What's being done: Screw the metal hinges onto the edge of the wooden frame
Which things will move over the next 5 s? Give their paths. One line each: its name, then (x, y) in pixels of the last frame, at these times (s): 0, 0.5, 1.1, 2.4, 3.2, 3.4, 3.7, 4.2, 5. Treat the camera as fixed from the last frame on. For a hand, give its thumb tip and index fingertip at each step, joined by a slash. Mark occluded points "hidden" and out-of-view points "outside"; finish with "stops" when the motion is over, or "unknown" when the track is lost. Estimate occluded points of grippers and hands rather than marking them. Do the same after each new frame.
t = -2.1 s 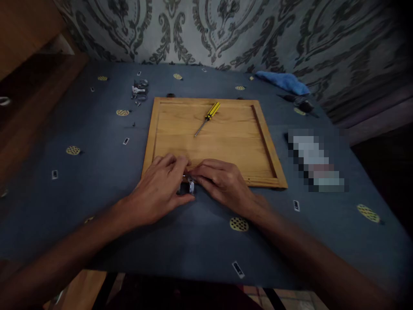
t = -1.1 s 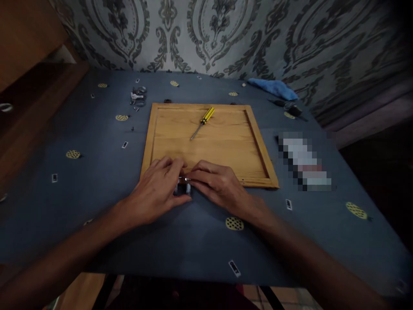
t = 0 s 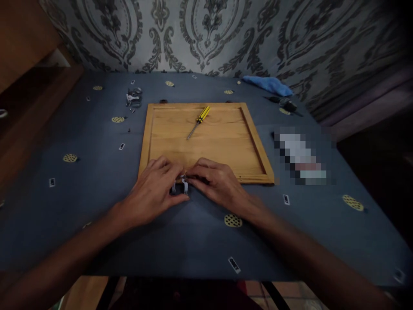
yellow and black screwdriver: (201, 120) (201, 120) (201, 120) (212, 122) (207, 149) (205, 150) (202, 153) (197, 153) (192, 152)
right hand: (187, 177)/(183, 178) (188, 177)/(183, 178) (189, 176)/(183, 178) (204, 119)/(211, 121) (194, 154)/(207, 151) (195, 156)/(204, 153) (190, 161)/(205, 157) (185, 159)/(191, 158) (181, 156)/(191, 160)

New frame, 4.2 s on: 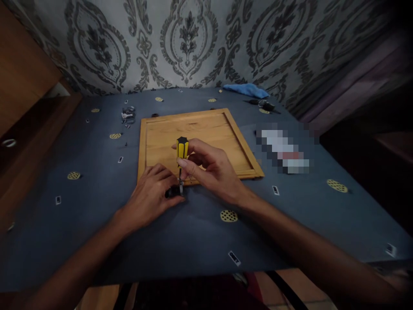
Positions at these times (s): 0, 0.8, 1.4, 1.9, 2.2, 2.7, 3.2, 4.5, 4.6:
yellow and black screwdriver: (182, 157) (178, 156) (183, 160) (190, 152) (188, 154) (173, 155) (173, 159) (183, 157) (181, 159)
right hand: (171, 162)/(179, 161) (168, 160)/(178, 163) (170, 165)/(186, 164) (175, 156)/(191, 157) (174, 159)/(191, 159) (166, 161)/(177, 155) (164, 164)/(179, 159) (166, 162)/(186, 159) (165, 165)/(187, 161)

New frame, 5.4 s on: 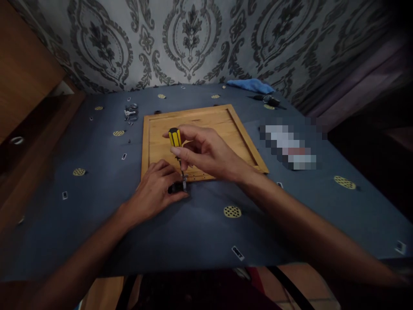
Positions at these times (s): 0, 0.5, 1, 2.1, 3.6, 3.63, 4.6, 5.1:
yellow and black screwdriver: (177, 148) (189, 141) (188, 146) (178, 145) (174, 147) (174, 147) (188, 144) (185, 148)
right hand: (167, 154)/(181, 150) (170, 141)/(195, 146) (172, 148)/(190, 150) (164, 146)/(182, 144) (158, 149)/(180, 145) (160, 149)/(179, 145) (170, 146)/(195, 144) (170, 151)/(189, 149)

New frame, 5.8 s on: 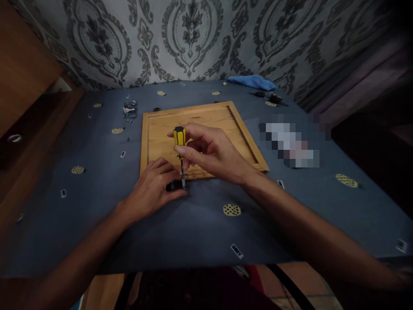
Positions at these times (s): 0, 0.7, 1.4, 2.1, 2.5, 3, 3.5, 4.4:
yellow and black screwdriver: (181, 146) (187, 141) (182, 150) (177, 146) (190, 138) (185, 145) (181, 149) (187, 147)
right hand: (167, 152)/(185, 149) (170, 143)/(195, 143) (166, 155)/(189, 152) (164, 152)/(181, 150) (176, 139)/(196, 140) (174, 149)/(187, 146) (170, 153)/(187, 151) (173, 150)/(190, 148)

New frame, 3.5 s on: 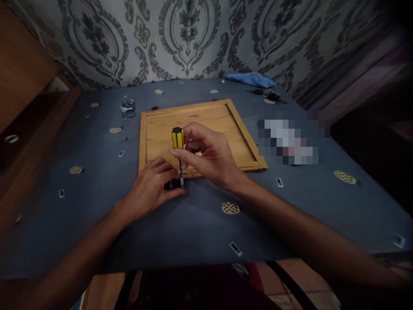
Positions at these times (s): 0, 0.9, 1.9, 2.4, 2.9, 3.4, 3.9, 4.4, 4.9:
yellow and black screwdriver: (179, 147) (184, 145) (180, 146) (184, 143) (183, 150) (188, 146) (186, 149) (182, 151) (188, 147)
right hand: (168, 151)/(184, 149) (171, 148)/(188, 146) (165, 150)/(181, 144) (169, 148)/(185, 149) (165, 152)/(192, 152) (171, 146)/(196, 148) (171, 148)/(193, 151) (169, 152)/(193, 156) (172, 148)/(198, 153)

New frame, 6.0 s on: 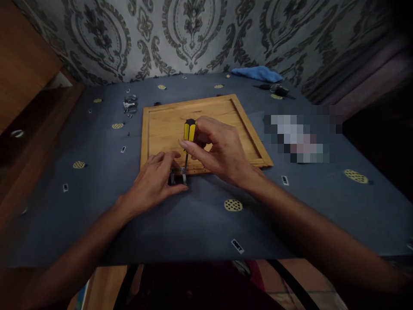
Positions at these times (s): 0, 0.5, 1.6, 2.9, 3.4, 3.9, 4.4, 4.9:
right hand: (176, 142)/(197, 147) (178, 142)/(199, 147) (170, 152)/(180, 142) (168, 154)/(188, 146) (169, 154)/(192, 154) (175, 147)/(193, 150) stops

